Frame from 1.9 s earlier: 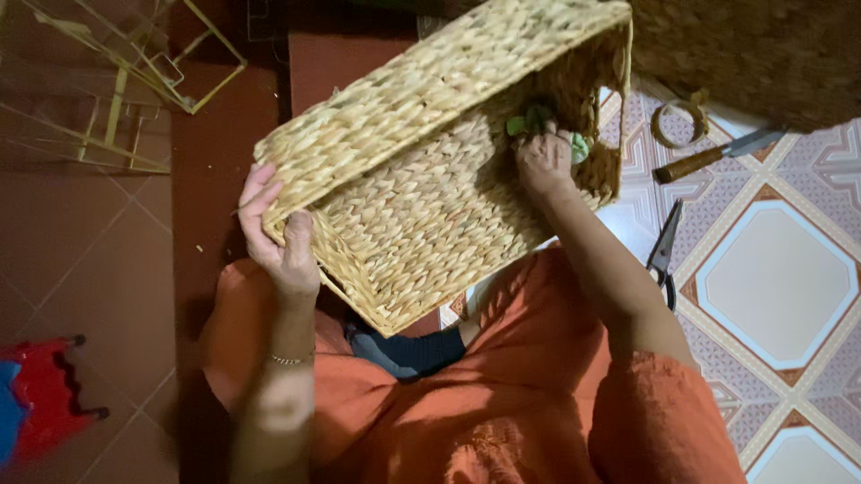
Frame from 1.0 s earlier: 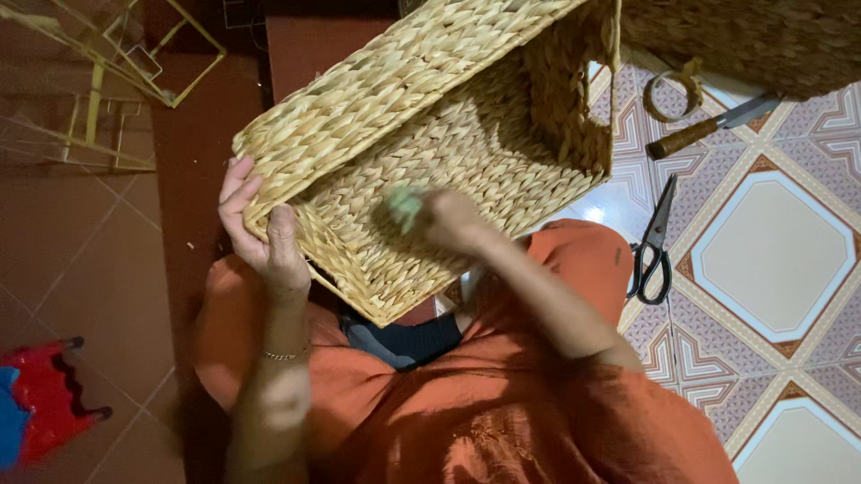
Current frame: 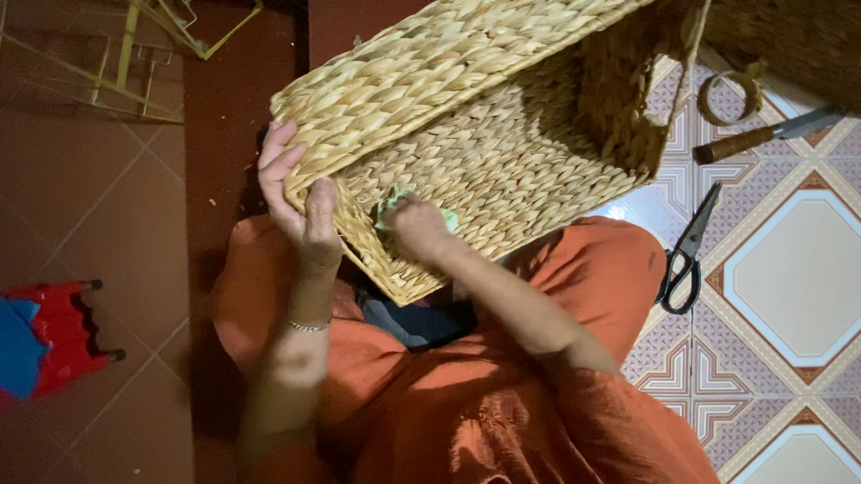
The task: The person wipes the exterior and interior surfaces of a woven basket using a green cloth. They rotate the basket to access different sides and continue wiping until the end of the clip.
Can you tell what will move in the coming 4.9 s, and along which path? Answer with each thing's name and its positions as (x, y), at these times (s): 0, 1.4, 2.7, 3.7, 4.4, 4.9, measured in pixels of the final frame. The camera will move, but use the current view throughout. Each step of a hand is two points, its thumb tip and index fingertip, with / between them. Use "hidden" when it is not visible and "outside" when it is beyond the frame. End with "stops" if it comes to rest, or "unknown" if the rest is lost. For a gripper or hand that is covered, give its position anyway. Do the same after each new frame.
woven rectangular basket: (478, 128) (478, 142) (463, 176) (649, 128) (726, 18) (676, 30)
green cloth: (408, 211) (353, 191) (476, 227) outside (560, 157) (842, 4)
left hand: (324, 180)/(300, 150) (287, 194)/(294, 144) (347, 202)/(324, 155) (594, 111)/(538, 129) outside/(546, 8) outside/(540, 9)
right hand: (395, 236)/(392, 212) (344, 211)/(344, 183) (501, 272)/(477, 241) (831, 137)/outside (574, 193)/(586, 177) (777, 49)/(824, 14)

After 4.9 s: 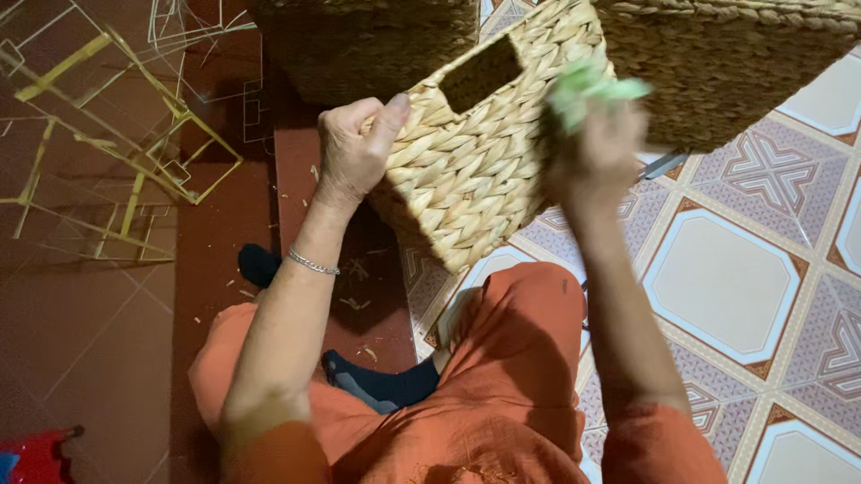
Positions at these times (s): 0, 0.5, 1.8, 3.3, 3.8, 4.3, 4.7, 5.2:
woven rectangular basket: (487, 128) (496, 130) (398, 215) (418, 197) (405, 197) (413, 188) (404, 209) (415, 187)
green cloth: (589, 94) (536, 101) (544, 139) (336, 282) (541, 122) (289, 292) (499, 93) (316, 319)
left hand: (402, 95)/(395, 130) (403, 97)/(391, 137) (391, 80)/(361, 137) (291, 204)/(284, 231) (289, 202)/(285, 227) (261, 192)/(276, 215) (281, 206)/(278, 233) (287, 202)/(276, 244)
right hand: (568, 125)/(580, 102) (543, 131)/(545, 106) (546, 137)/(541, 144) (361, 300)/(338, 275) (524, 159)/(524, 135) (315, 316)/(287, 289) (503, 119)/(495, 90) (342, 326)/(314, 307)

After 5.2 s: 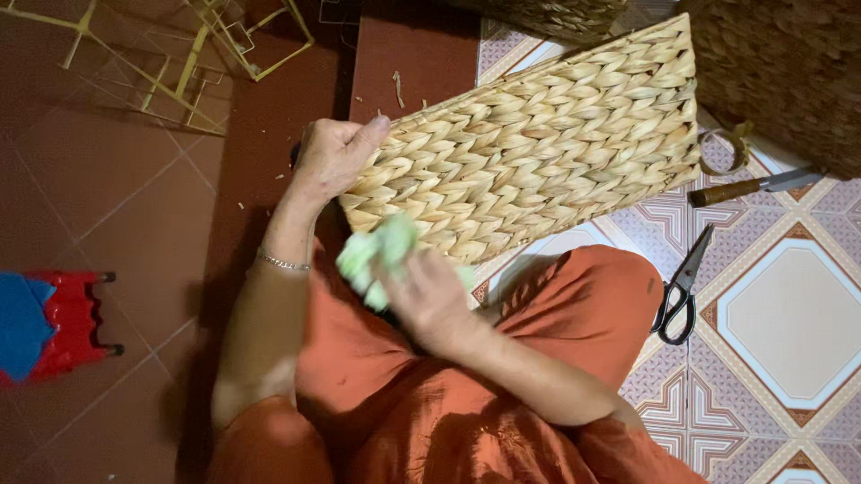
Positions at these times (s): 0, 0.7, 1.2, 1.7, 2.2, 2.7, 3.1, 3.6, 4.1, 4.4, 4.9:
woven rectangular basket: (525, 145) (504, 158) (501, 126) (492, 126) (499, 113) (491, 114) (474, 115) (430, 106) (432, 85) (545, 91) outside
green cloth: (383, 258) (709, 162) (392, 257) (698, 114) (466, 189) (573, 137) (708, 112) (615, 137) (646, 130) (799, 208) outside
left hand: (382, 123)/(356, 166) (371, 115)/(369, 147) (349, 89)/(334, 129) (312, 109)/(308, 87) (298, 108)/(290, 80) (304, 109)/(302, 84) (297, 117)/(302, 101) (323, 136)/(309, 110) (350, 166)/(347, 133) (436, 153)/(435, 109) outside
right hand: (407, 273)/(387, 246) (665, 179)/(691, 157) (402, 272)/(402, 244) (671, 148)/(697, 112) (458, 206)/(469, 187) (555, 157)/(559, 138) (690, 123)/(710, 96) (616, 133)/(624, 122) (665, 113)/(664, 98) (812, 210)/(825, 191) outside

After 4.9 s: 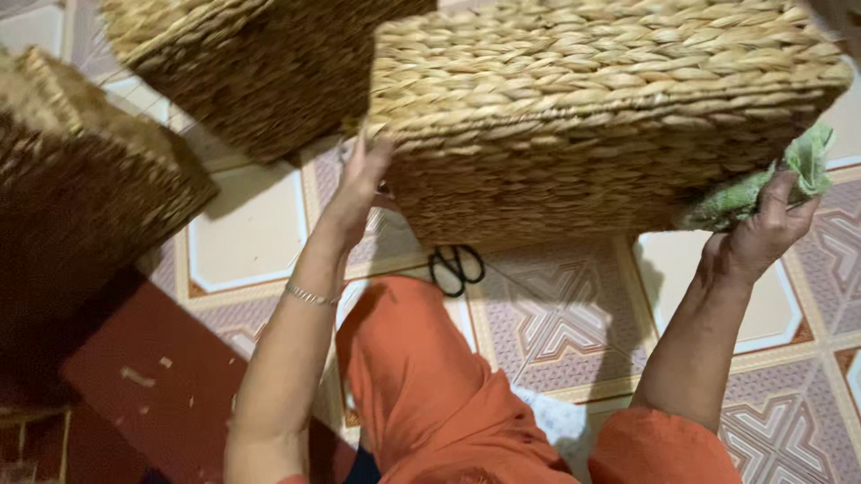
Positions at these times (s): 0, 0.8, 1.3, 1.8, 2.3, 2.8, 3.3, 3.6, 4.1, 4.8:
woven rectangular basket: (592, 121) (613, 104) (585, 100) stops
woven rectangular basket: (262, 60) (262, 60) (262, 60) (262, 60) outside (271, 49) (222, 296) (159, 458) (150, 483) (190, 403)
green cloth: (767, 181) (758, 129) (747, 71) (577, 13) outside outside (436, 26) (308, 188) (322, 181) outside
left hand: (380, 140)/(368, 116) (474, 174)/(450, 147) (449, 198)/(436, 170) (157, 116)/(134, 129) (167, 92)/(133, 115) (198, 209)/(173, 195) outside/(152, 476) outside outside outside
right hand: (779, 174)/(796, 152) (766, 121)/(788, 97) (742, 82)/(756, 62) (580, 7)/outside outside outside (441, 74)/(444, 71) (312, 205)/(300, 187) (349, 210)/(320, 192) outside

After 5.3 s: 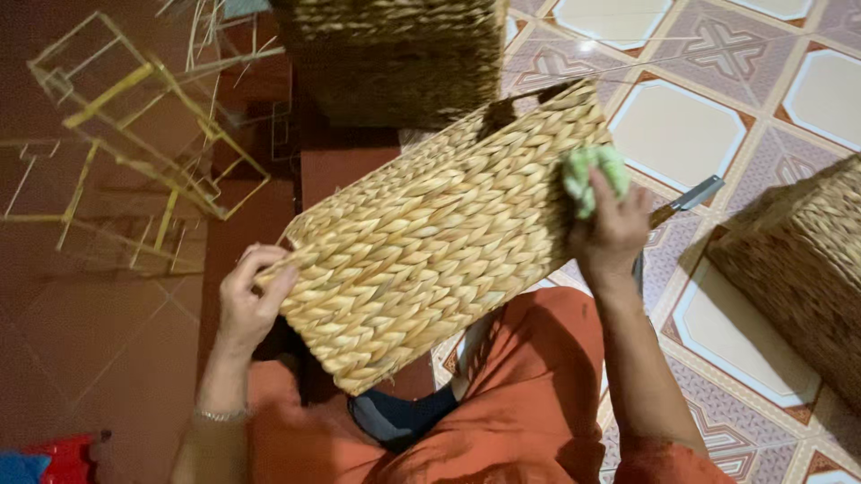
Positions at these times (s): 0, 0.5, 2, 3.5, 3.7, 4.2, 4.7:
woven rectangular basket: (437, 235) (458, 235) (464, 266) (448, 268) (457, 259) (435, 272) (459, 256)
green cloth: (593, 175) (311, 353) (566, 251) (446, 214) (309, 351) (570, 162) (439, 240)
left hand: (291, 273)/(288, 268) (300, 256)/(297, 277) (274, 246)/(273, 281) (251, 265)/(314, 264) (258, 255)/(318, 260) (310, 275)/(312, 282) (305, 263)/(308, 275)
right hand: (579, 200)/(587, 170) (332, 369)/(298, 344) (582, 274)/(564, 244) (454, 259)/(436, 234) (327, 363)/(292, 346) (570, 178)/(569, 154) (457, 262)/(443, 236)

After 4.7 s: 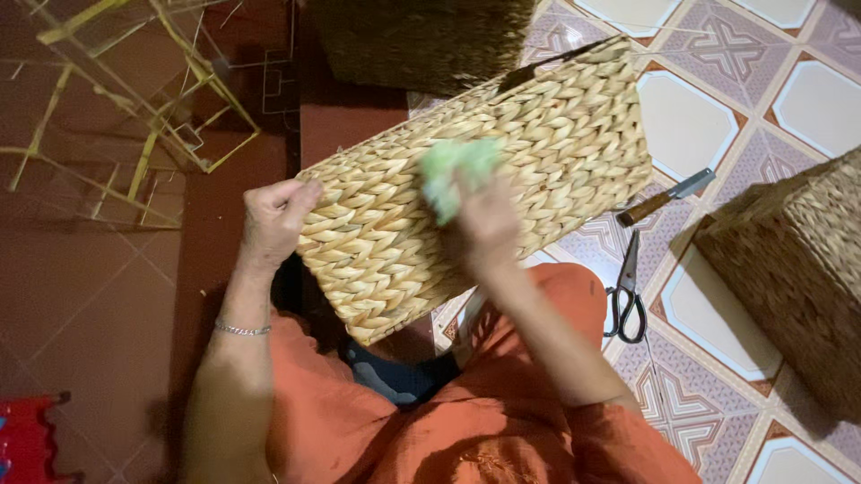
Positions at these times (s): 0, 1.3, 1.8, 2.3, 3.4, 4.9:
woven rectangular basket: (478, 191) (461, 191) (462, 185) (457, 180) (468, 166) (468, 166)
green cloth: (457, 175) (702, 96) (487, 177) (510, 205) (375, 221) (417, 206)
left hand: (317, 187)/(318, 202) (310, 178)/(311, 193) (306, 166)/(309, 166) (297, 158)/(302, 165) (476, 184)/(484, 180) (536, 80)/(534, 81)
right hand: (473, 200)/(463, 169) (659, 137)/(684, 89) (512, 196)/(513, 182) (519, 235)/(517, 203) (389, 260)/(392, 245) (629, 320)/(651, 315)

